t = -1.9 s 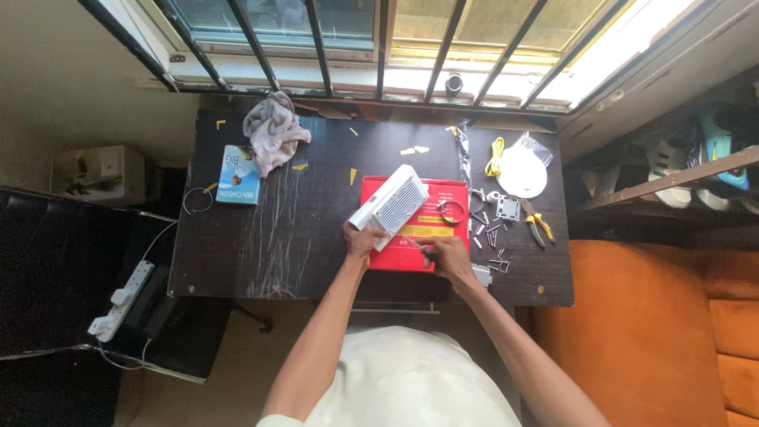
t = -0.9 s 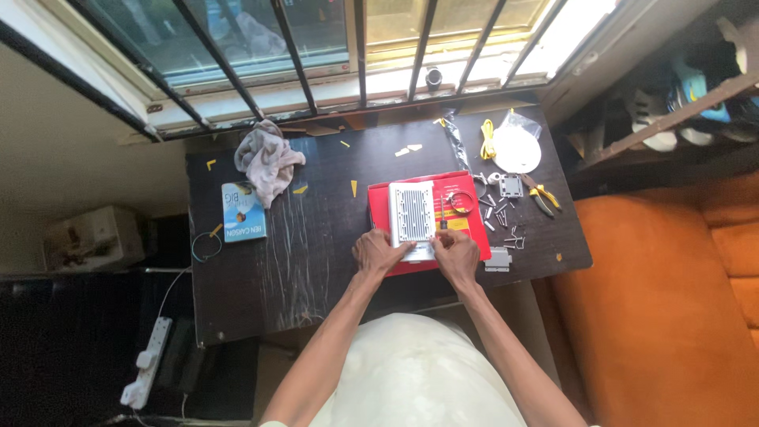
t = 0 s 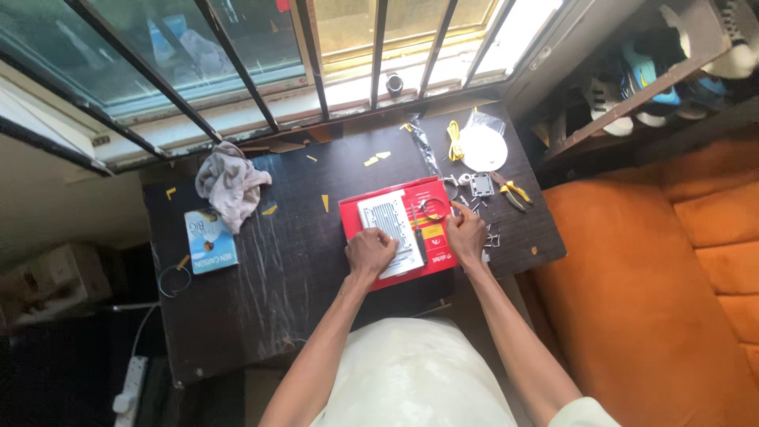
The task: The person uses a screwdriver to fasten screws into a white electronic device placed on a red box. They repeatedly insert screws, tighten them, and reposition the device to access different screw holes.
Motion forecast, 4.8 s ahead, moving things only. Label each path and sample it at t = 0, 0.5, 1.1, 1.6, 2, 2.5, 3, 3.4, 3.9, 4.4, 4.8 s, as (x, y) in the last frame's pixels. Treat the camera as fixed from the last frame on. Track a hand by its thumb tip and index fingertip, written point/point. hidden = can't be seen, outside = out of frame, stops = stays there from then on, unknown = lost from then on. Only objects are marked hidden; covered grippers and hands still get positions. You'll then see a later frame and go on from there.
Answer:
small metal screw: hidden hidden (436, 202) (405, 236) (399, 243) (397, 237) hidden hidden hidden hidden hidden
left hand: (395, 242)/(386, 241) (406, 242)/(400, 241) (399, 236)/(394, 237) (399, 238)/(402, 242) (394, 240)/(398, 250) (396, 237)/(401, 245) (400, 233)/(401, 235) stops
right hand: (449, 216)/(452, 203) (460, 206)/(457, 199) (443, 204)/(442, 202) (407, 234)/(409, 232) (401, 245)/(402, 244) (403, 239)/(404, 237) (415, 215)/(416, 216) (414, 217)/(416, 217) (412, 216)/(413, 217) (426, 218)/(427, 220) (430, 235)/(435, 233)

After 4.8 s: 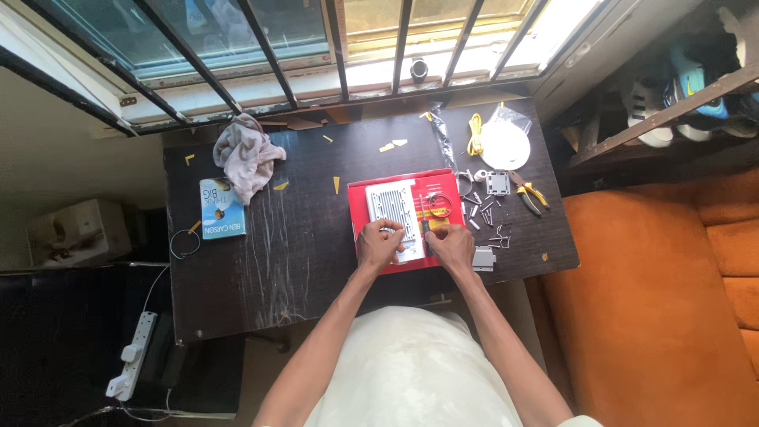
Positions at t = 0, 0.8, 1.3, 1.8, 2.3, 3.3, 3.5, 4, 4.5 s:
black-handled screwdriver: (426, 229) (436, 216) (444, 203) (441, 201) (439, 199) (421, 198) (425, 198) (427, 197) (424, 190)
left hand: (402, 233)/(400, 232) (399, 217)/(402, 219) (409, 221)/(409, 222) (408, 214)/(400, 212) (408, 215)/(401, 213) (412, 209)/(416, 200) (415, 210)/(420, 201) (418, 213)/(415, 194) (422, 203)/(419, 191)
right hand: (428, 233)/(433, 232) (451, 213)/(446, 215) (438, 206)/(436, 200) (432, 205)/(435, 199) (431, 205)/(433, 197) (420, 207)/(424, 178) (428, 202)/(421, 177) (413, 198)/(431, 200) (420, 199)/(419, 174)

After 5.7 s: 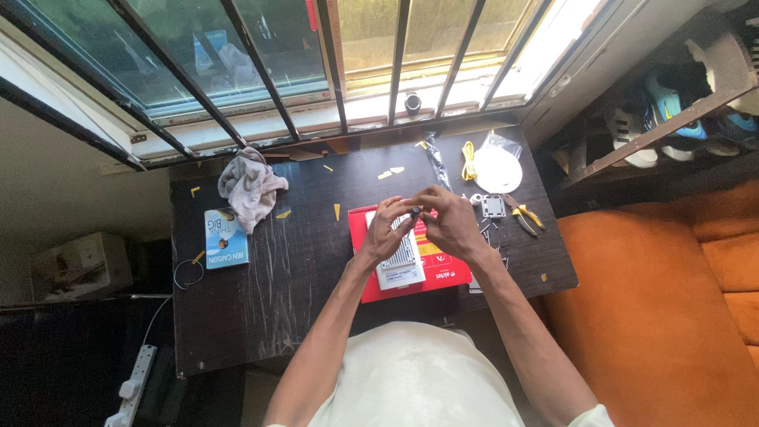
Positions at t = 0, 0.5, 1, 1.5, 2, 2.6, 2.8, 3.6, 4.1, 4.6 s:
left hand: (417, 220)/(421, 210) (412, 229)/(414, 209) (418, 222)/(417, 210) (421, 230)/(411, 212) (417, 222)/(419, 213) (421, 226)/(414, 214) (417, 222)/(418, 209) (424, 228)/(417, 213) (382, 237)/(364, 222) (406, 253)/(360, 234)
right hand: (420, 215)/(409, 205) (414, 206)/(428, 217) (415, 212)/(413, 206) (407, 212)/(428, 219) (415, 215)/(412, 209) (408, 209)/(429, 213) (418, 216)/(415, 209) (418, 220)/(414, 212) (425, 228)/(414, 221) (409, 224)/(417, 229)

